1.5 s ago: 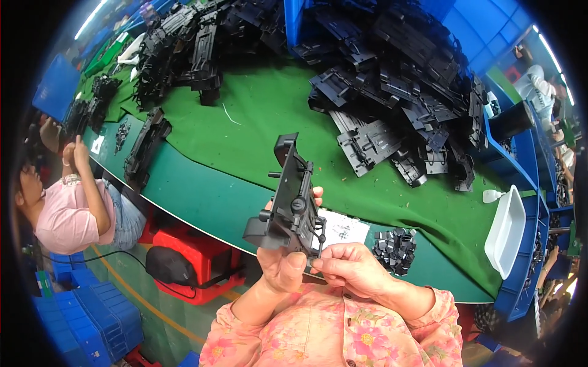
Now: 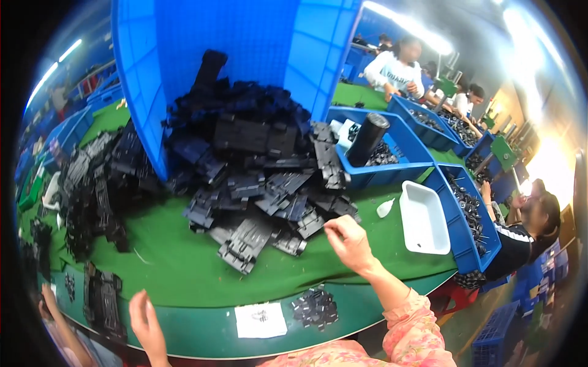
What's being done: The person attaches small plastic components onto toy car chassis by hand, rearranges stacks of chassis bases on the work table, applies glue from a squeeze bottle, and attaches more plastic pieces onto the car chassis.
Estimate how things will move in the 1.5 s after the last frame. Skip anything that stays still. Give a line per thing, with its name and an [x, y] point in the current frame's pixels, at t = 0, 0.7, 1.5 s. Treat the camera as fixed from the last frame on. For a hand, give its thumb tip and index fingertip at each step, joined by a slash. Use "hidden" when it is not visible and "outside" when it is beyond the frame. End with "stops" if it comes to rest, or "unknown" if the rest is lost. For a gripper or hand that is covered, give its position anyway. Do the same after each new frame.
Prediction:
black toy car chassis base: [327, 156] [344, 160] [258, 328]
left hand: [147, 304]/[144, 293] [192, 312]/[191, 301] [210, 306]/[257, 305]
right hand: [330, 231]/[330, 225] [364, 179]/[346, 175] [299, 283]/[289, 303]

